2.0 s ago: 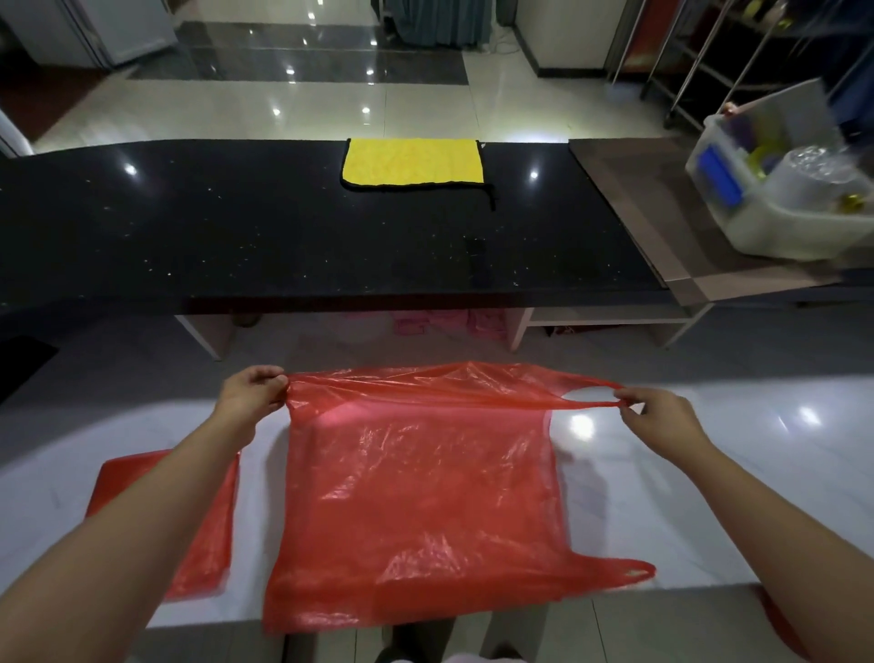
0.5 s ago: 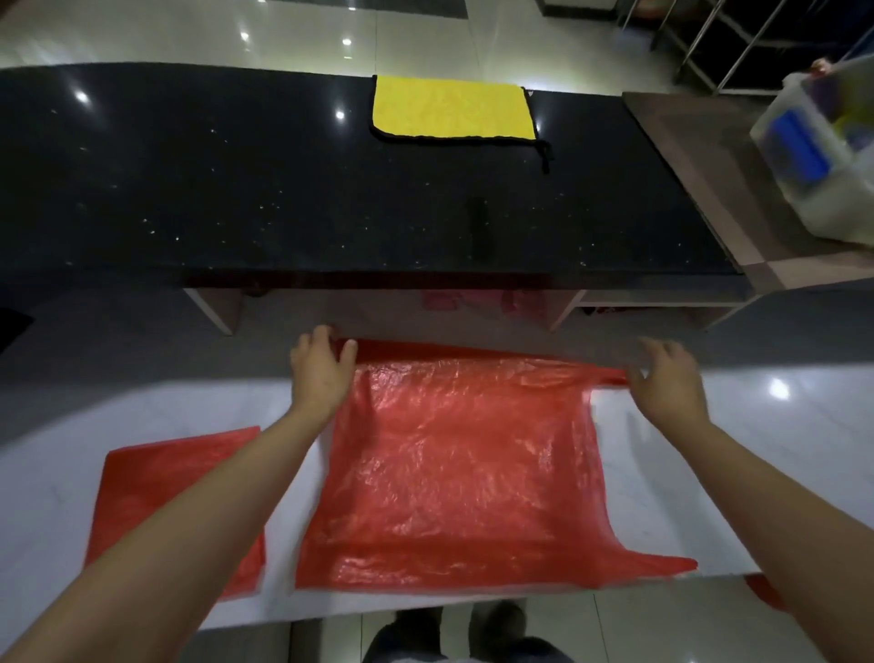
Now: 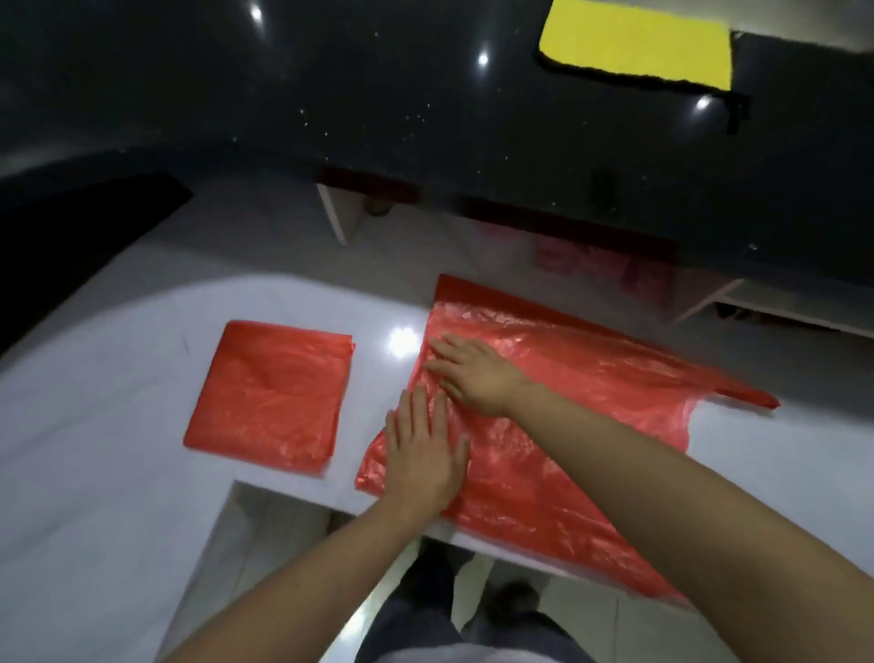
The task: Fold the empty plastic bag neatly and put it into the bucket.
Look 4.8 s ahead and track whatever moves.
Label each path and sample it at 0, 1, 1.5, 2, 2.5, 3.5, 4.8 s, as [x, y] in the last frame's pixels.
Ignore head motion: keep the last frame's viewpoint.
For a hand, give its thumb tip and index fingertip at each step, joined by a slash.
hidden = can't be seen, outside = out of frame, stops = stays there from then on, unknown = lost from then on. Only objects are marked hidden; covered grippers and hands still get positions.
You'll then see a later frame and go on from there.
red plastic bag with handles: [539, 431] [553, 477] [556, 474] [552, 466] [554, 437] [561, 434] [536, 441]
left hand: [459, 429]/[433, 388] [544, 376]/[543, 341] [522, 366]/[508, 328] [528, 410]/[521, 372] [525, 379]/[520, 343] [518, 487]/[513, 443] [539, 498]/[552, 459]
right hand: [442, 380]/[428, 358] [572, 377]/[581, 346] [601, 371]/[610, 342] [546, 413]/[555, 378] [603, 389]/[611, 358] [561, 499]/[568, 455] [600, 504]/[590, 469]

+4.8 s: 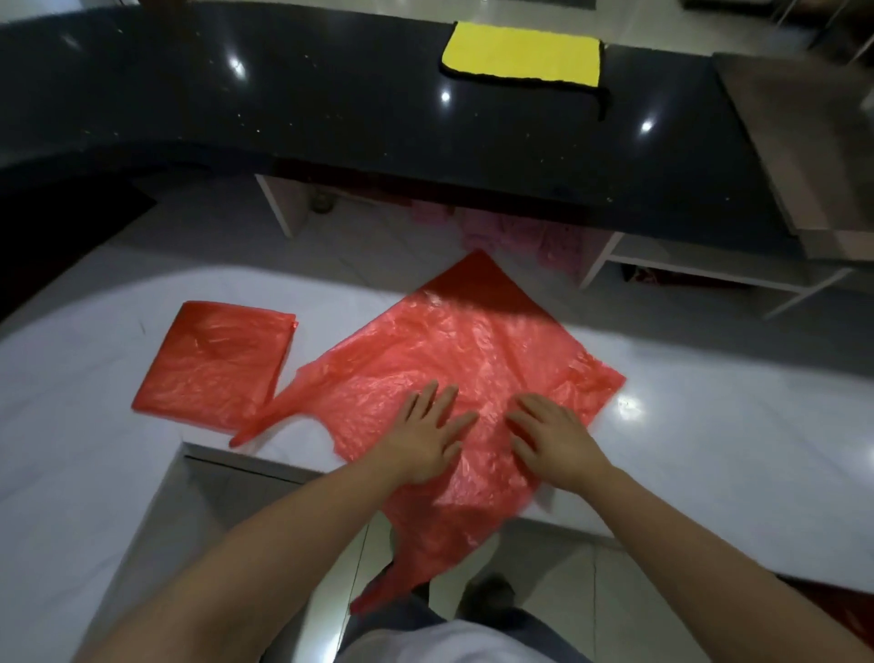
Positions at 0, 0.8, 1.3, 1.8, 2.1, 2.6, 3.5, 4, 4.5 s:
red plastic bag with handles: [457, 390] [562, 415] [568, 423] [537, 390] [520, 376] [491, 374] [539, 356] [544, 357] [602, 374]
left hand: [461, 438]/[473, 406] [562, 558]/[575, 486] [486, 509]/[527, 480] [553, 524]/[565, 474] [535, 493]/[541, 487] [519, 476]/[520, 473] [624, 405]/[630, 401] [638, 401]/[653, 390] [653, 369]/[666, 357]
right hand: [513, 437]/[507, 412] [614, 506]/[619, 476] [668, 597]/[663, 536] [592, 534]/[593, 514] [635, 470]/[628, 447] [645, 392]/[648, 391] [661, 416]/[665, 408] [660, 424]/[661, 408] [755, 378]/[767, 357]

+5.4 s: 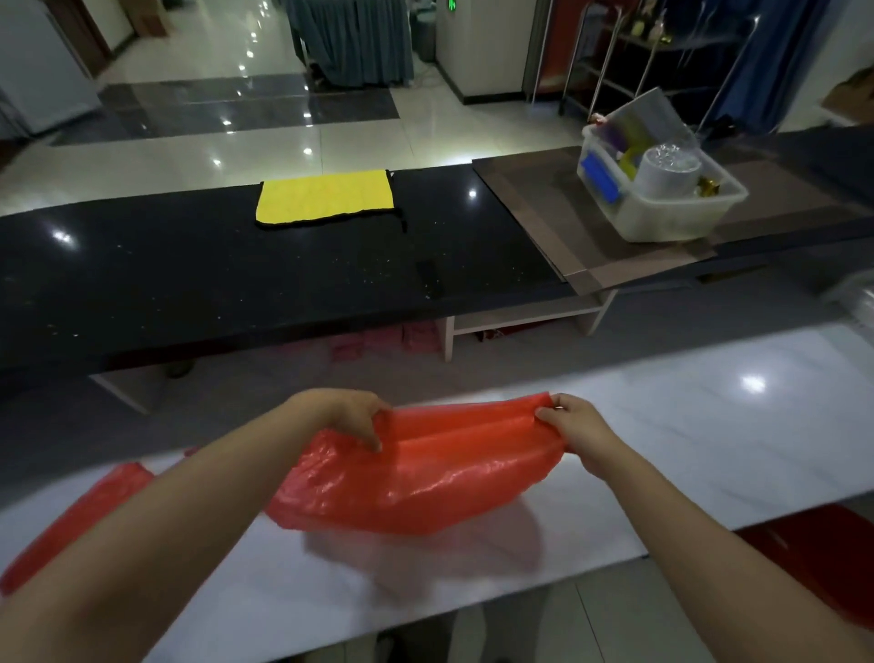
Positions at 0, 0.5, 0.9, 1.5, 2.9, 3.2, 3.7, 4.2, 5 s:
red plastic bag with handles: [410, 468] [384, 502] [387, 502] [398, 507] [401, 505] [396, 510] [404, 506] [420, 495] [406, 493]
left hand: [376, 450]/[388, 423] [480, 483]/[484, 456] [476, 480]/[478, 455] [480, 481]/[478, 448] [348, 481]/[337, 449] [344, 494]/[336, 462] [300, 484]/[286, 456] [260, 484]/[226, 470] [297, 477]/[293, 448]
right hand: [541, 414]/[536, 412] [517, 446]/[514, 445] [537, 508]/[521, 482] [561, 499]/[558, 495] [435, 466]/[443, 433] [401, 487]/[405, 452] [486, 460]/[494, 430] [351, 497]/[354, 458] [400, 484]/[394, 455]

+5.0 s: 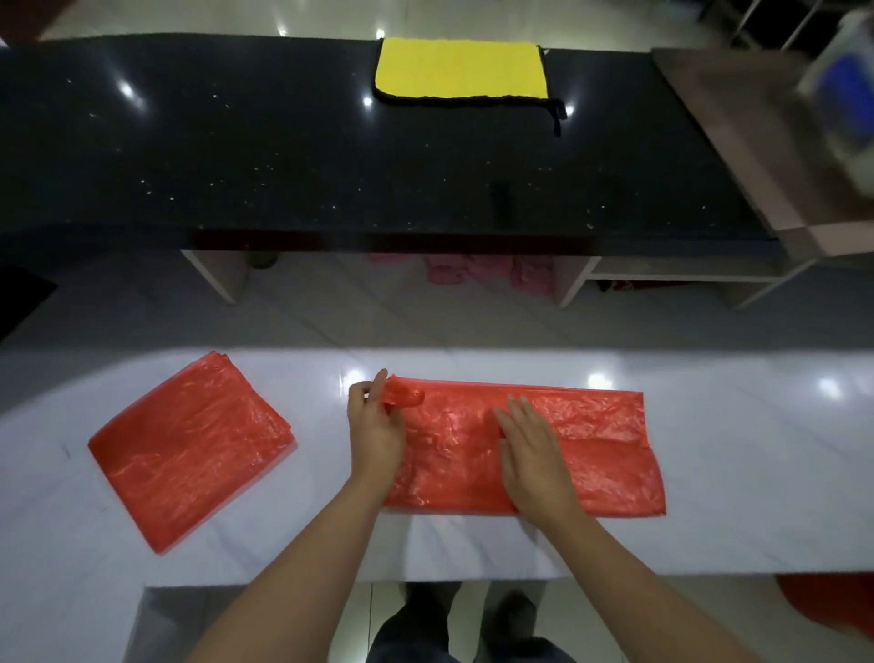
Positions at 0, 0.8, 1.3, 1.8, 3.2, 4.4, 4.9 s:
red plastic bag with handles: [508, 448] [530, 444] [519, 444] [490, 437] [516, 436] [514, 426] [516, 440]
left hand: [389, 405]/[387, 373] [443, 412]/[418, 362] [403, 381]/[386, 378] [405, 369]/[403, 371] [498, 366]/[498, 366] [497, 378]/[499, 343] [484, 386]/[473, 376]
right hand: [504, 438]/[498, 404] [488, 438]/[487, 399] [465, 439]/[464, 401] [532, 451]/[544, 412] [563, 469]/[555, 437] [561, 458]/[551, 443] [547, 452]/[545, 415]

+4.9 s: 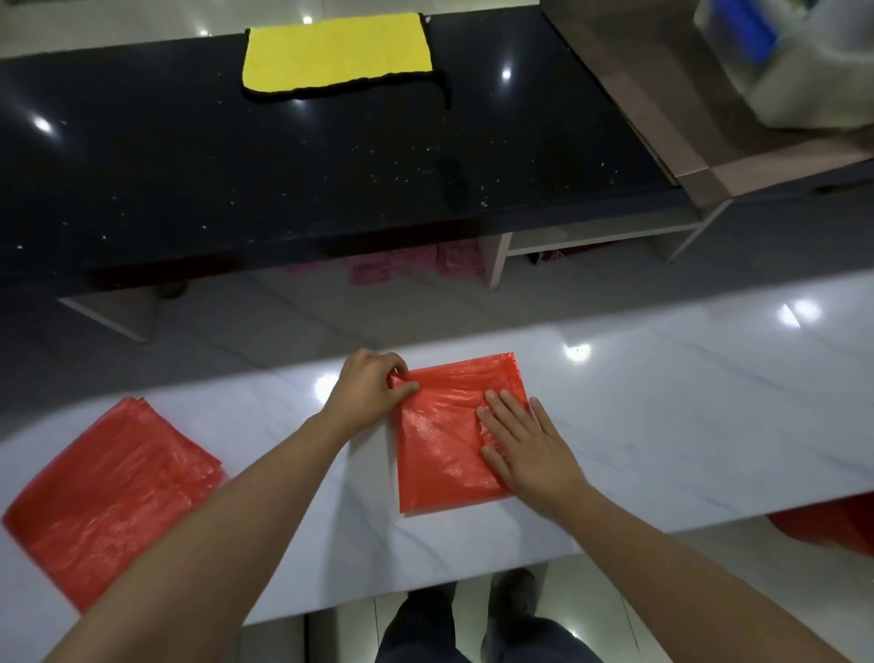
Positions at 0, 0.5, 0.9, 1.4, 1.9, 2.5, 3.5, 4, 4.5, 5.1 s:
red plastic bag with handles: [457, 433] [459, 427] [455, 424] [455, 426] [434, 474] [174, 516] [113, 497] [120, 495] [106, 495] [151, 513]
folded red plastic bag: [109, 495] [109, 495] [109, 495] [109, 495] [109, 495] [109, 495] [109, 495] [109, 495] [96, 498] [145, 519]
left hand: [417, 384]/[406, 375] [454, 429]/[440, 385] [453, 430]/[433, 386] [427, 431]/[402, 393] [383, 463]/[384, 451] [80, 541]/[59, 543] [96, 495]/[62, 471] [102, 492]/[64, 472] [65, 504]/[28, 486] [67, 540]/[74, 542]
right hand: [488, 441]/[485, 403] [457, 420]/[457, 382] [471, 407]/[472, 370] [480, 415]/[483, 378] [462, 447]/[476, 400] [202, 459]/[204, 403] [104, 482]/[87, 449] [113, 478]/[96, 444] [104, 457]/[94, 431] [163, 466]/[190, 458]

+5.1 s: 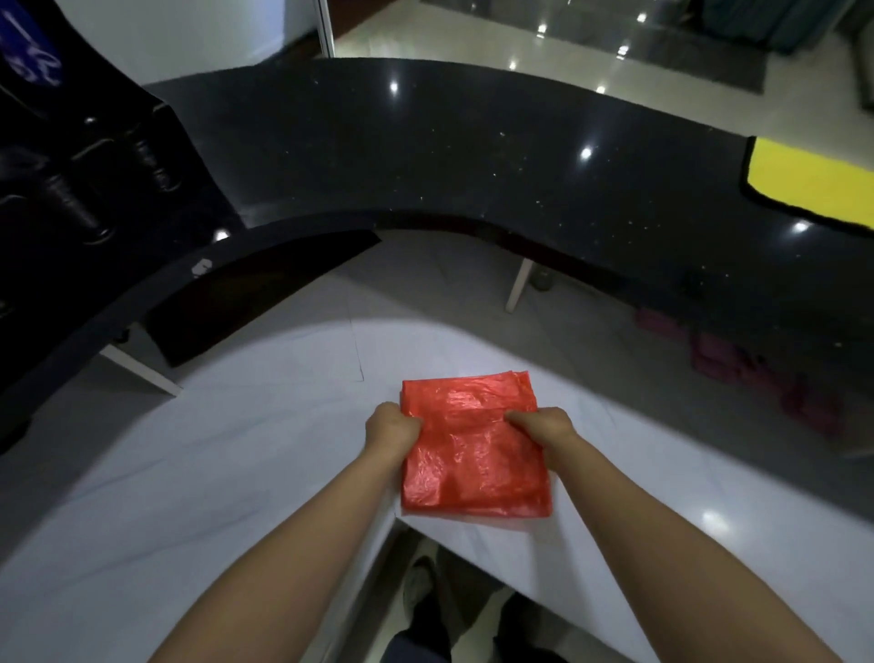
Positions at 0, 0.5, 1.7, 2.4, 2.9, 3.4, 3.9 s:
red plastic bag with handles: [472, 444] [585, 484] outside outside outside outside outside
folded red plastic bag: [472, 447] [585, 488] outside outside outside outside outside
left hand: [417, 422]/[412, 425] [540, 432]/[537, 433] outside outside outside outside outside
right hand: [503, 417]/[512, 422] [637, 474]/[629, 471] outside outside outside outside outside

